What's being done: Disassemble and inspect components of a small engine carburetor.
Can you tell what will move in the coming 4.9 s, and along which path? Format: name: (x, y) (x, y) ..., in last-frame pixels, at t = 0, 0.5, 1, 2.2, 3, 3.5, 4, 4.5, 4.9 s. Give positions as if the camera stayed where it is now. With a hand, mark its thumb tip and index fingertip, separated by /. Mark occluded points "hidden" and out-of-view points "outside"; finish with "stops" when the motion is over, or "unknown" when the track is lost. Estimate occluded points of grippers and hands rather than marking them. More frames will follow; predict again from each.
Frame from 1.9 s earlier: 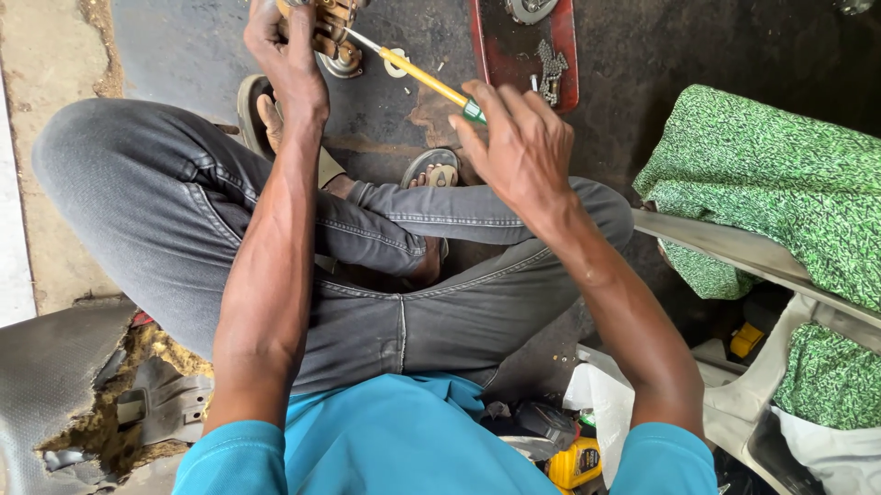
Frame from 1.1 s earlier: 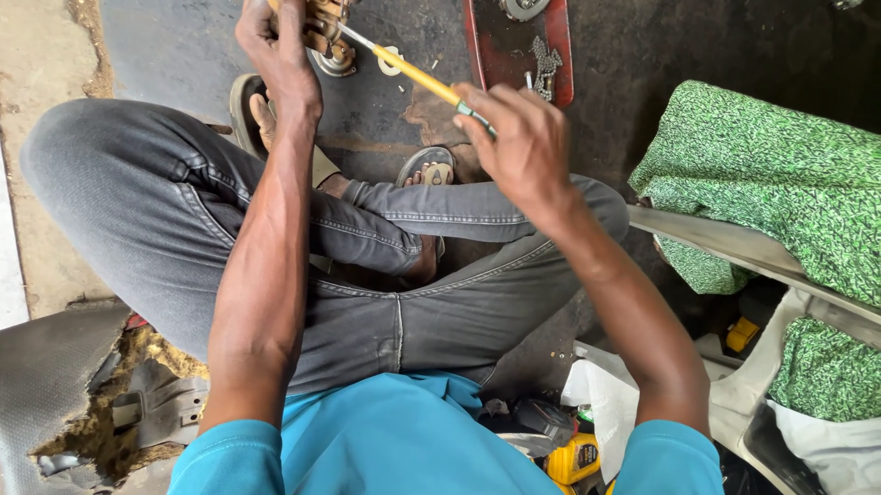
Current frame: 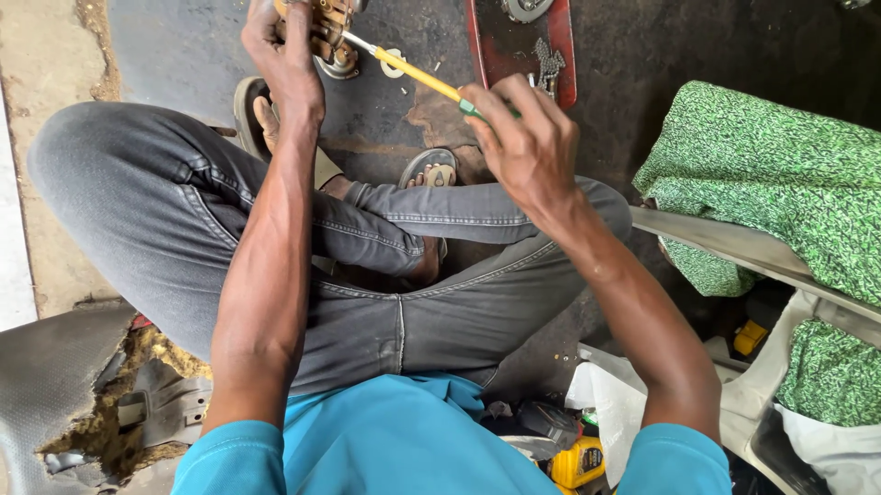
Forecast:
brass-colored carburetor body: (325, 21) (325, 20) (328, 22) (321, 32) (326, 24) (326, 28) (314, 32) (293, 26) (301, 32)
green-handled screwdriver with yellow shaft: (435, 84) (437, 83) (442, 82) (373, 122) stops
small metal carburetor jet: hidden hidden hidden hidden hidden hidden (355, 24) (369, 91) (358, 102)
left hand: (299, 1)/(304, 20) outside/(303, 17) outside/(302, 21) (287, 8)/(299, 40) (302, 19)/(305, 24) (304, 19)/(304, 15) (284, 18)/(294, 18) (248, 6)/(276, 30) (254, 6)/(277, 35)
right hand: (465, 119)/(469, 89) (467, 116)/(483, 80) (465, 115)/(475, 87) (375, 62)/(371, 51) (343, 48)/(341, 48) (344, 50)/(340, 61) (369, 60)/(364, 54) (376, 98)/(379, 102) (387, 108)/(396, 100)

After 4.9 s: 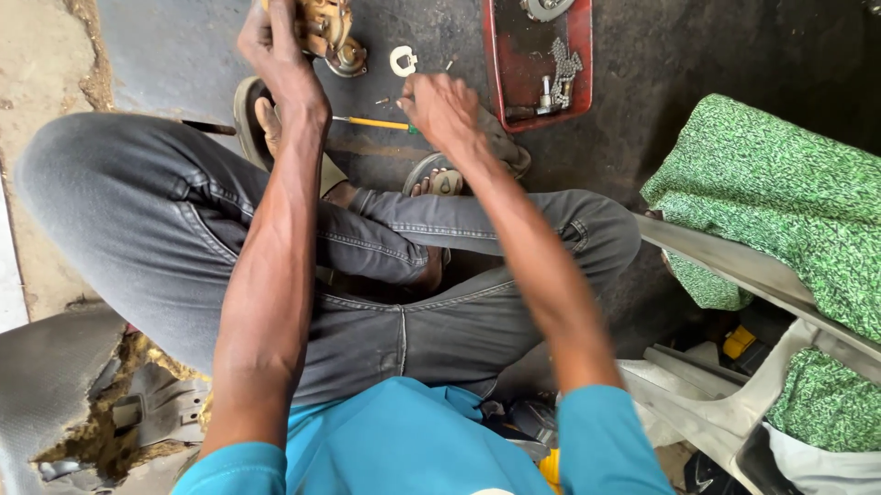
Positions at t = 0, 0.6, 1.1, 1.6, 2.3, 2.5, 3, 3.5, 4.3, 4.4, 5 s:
brass-colored carburetor body: (319, 25) (297, 12) (261, 4) (347, 41) (344, 46) (358, 47) (359, 46) (344, 49) (356, 44) (351, 47) (350, 49)
green-handled screwdriver with yellow shaft: (392, 125) (392, 125) (392, 125) (392, 125) (392, 125) (392, 125) (392, 125) (392, 125) (419, 89) (416, 88) (364, 119)
left hand: outside/(295, 27) outside outside outside/(354, 17) outside/(343, 21) (304, 3)/(351, 26) (305, 7)/(343, 29) (285, 5)/(338, 8) (305, 2)/(352, 8) (304, 5)/(348, 10) (309, 15)/(334, 19)
right hand: (402, 103)/(412, 95) (416, 321)/(429, 302) (434, 216)/(431, 185) (465, 118)/(447, 92) (383, 60)/(389, 10) (386, 59)/(395, 23) (407, 58)/(404, 30) (401, 131)/(393, 111) (437, 59)/(426, 54) (442, 57)/(429, 49) (416, 91)/(413, 77)

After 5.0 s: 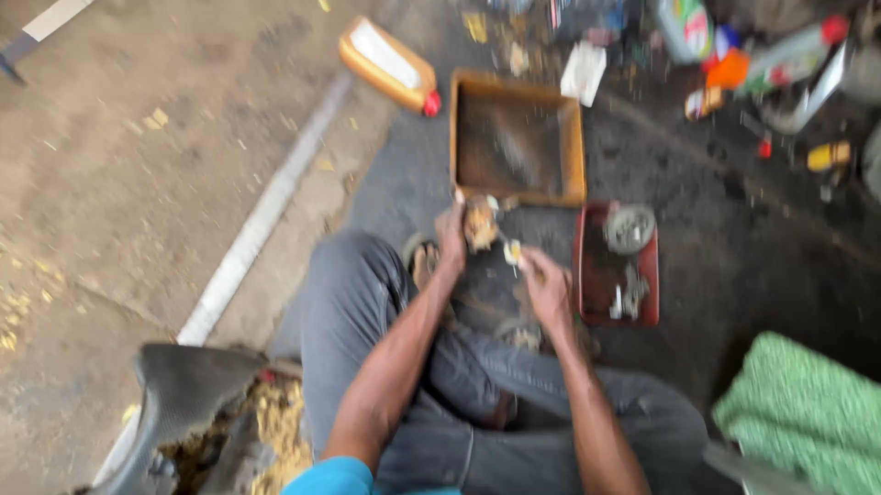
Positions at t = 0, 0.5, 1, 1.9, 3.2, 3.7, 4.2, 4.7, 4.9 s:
brass-colored carburetor body: (479, 224) (473, 211) (473, 210) (472, 213) (477, 215) (475, 212) (471, 211) stops
green-handled screwdriver with yellow shaft: (520, 261) (538, 272) (537, 263) (533, 269) (527, 275) (538, 282) (505, 268) (486, 287) (490, 288)
left hand: (459, 199)/(474, 205) (445, 185)/(472, 188) (446, 188)/(471, 188) (447, 190)/(470, 189) (454, 191)/(472, 195) (451, 194)/(469, 183) (443, 197)/(464, 180) (431, 198)/(454, 183) (434, 200)/(453, 182)
right hand: (524, 261)/(523, 251) (513, 257)/(511, 242) (508, 249)/(507, 232) (504, 247)/(503, 234) (503, 246)/(499, 238) (507, 251)/(504, 245) (482, 247)/(484, 237) (463, 249)/(471, 234) (471, 250)/(480, 234)

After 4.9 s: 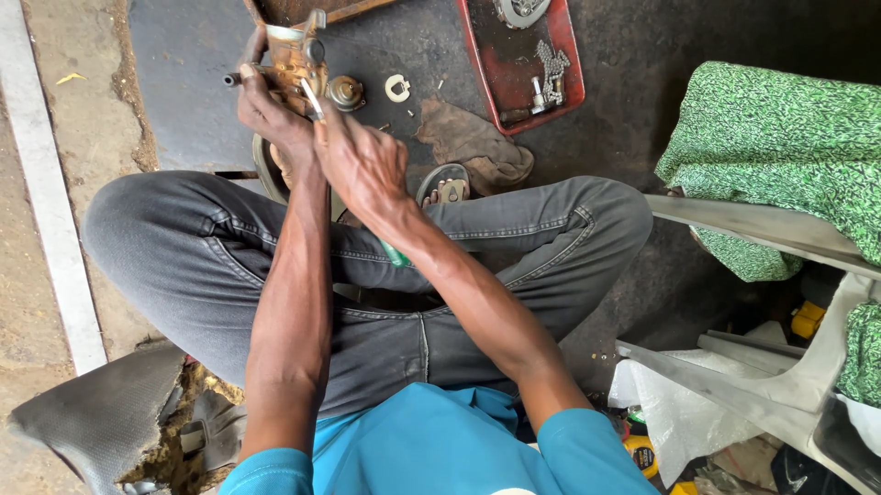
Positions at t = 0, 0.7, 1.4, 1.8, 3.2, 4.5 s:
green-handled screwdriver with yellow shaft: (351, 170) (354, 151) (349, 151) (343, 148) (363, 137) (402, 114)
left hand: (240, 74)/(258, 35) (221, 73)/(256, 30) (225, 72)/(262, 32) (227, 67)/(265, 34) stops
right hand: (327, 124)/(328, 97) (322, 129)/(316, 99) (316, 124)/(315, 101) (315, 125)/(317, 101) (334, 114)/(338, 82) (353, 98)/(354, 90)

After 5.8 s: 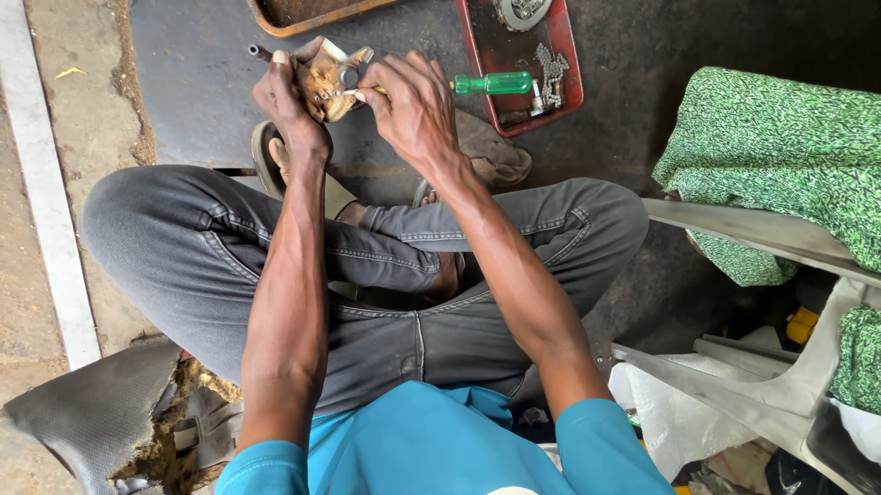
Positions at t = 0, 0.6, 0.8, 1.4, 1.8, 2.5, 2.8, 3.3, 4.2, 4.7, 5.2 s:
brass-colored carburetor body: (328, 81) (343, 84) (349, 90) (342, 85) (372, 71) (318, 11) (300, 49) (336, 60) (350, 69) (350, 78) (315, 43)
green-handled screwdriver with yellow shaft: (435, 87) (452, 105) (466, 91) (455, 123) (474, 126) (449, 1) outside outside (414, 4) (399, 8) (464, 39)
left hand: (273, 58)/(315, 52) (298, 51)/(329, 48) (312, 51)/(334, 61) (288, 50)/(326, 54) (341, 51)/(342, 68) outside (255, 13)/(279, 42) (290, 11)/(323, 19) (321, 16)/(331, 62) (325, 18)/(330, 63) (270, 12)/(307, 14)
right hand: (362, 92)/(372, 89) (396, 117)/(402, 111) (403, 118)/(407, 109) (398, 117)/(403, 113) (408, 114)/(412, 100) (373, 25)/(354, 5) (367, 16)/(341, 4) (361, 39)/(346, 29) (374, 35)/(365, 38) (367, 56)/(365, 49) (387, 66)/(388, 66)

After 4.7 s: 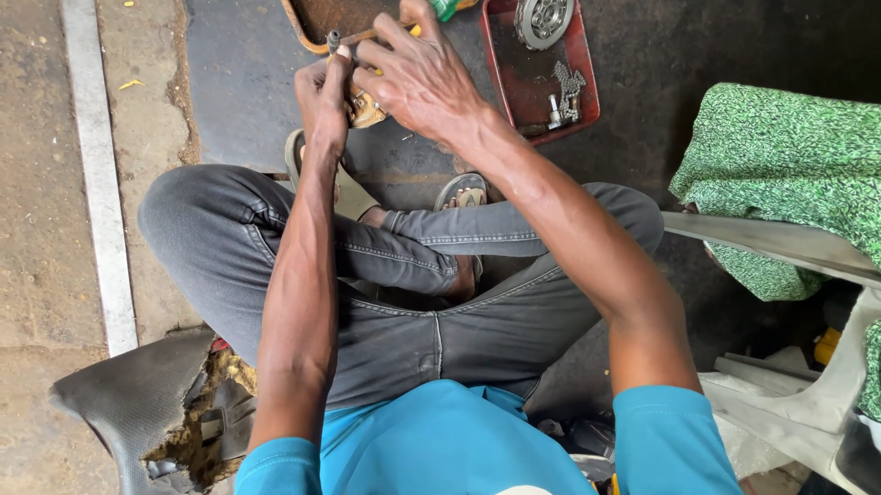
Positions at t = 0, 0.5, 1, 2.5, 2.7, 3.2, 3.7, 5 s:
brass-colored carburetor body: (362, 104) (331, 73) (309, 66) (299, 72) (294, 69) (304, 77) (310, 75) outside
green-handled screwdriver with yellow shaft: (407, 39) (476, 64) (379, 135) (399, 125) (428, 114) (420, 162) (380, 153) (380, 153)
left hand: (339, 50)/(344, 91) (290, 46)/(324, 47) (253, 52)/(293, 24) (240, 49)/(284, 43) (235, 49)/(279, 44) (240, 49)/(291, 47) (248, 46)/(294, 48) outside
right hand: (375, 82)/(373, 76) (395, 92)/(396, 91) (344, 109)/(346, 108) (380, 85)/(382, 80) (417, 84)/(407, 78) (378, 144)/(371, 137) (452, 142)/(455, 131) (366, 32)/outside

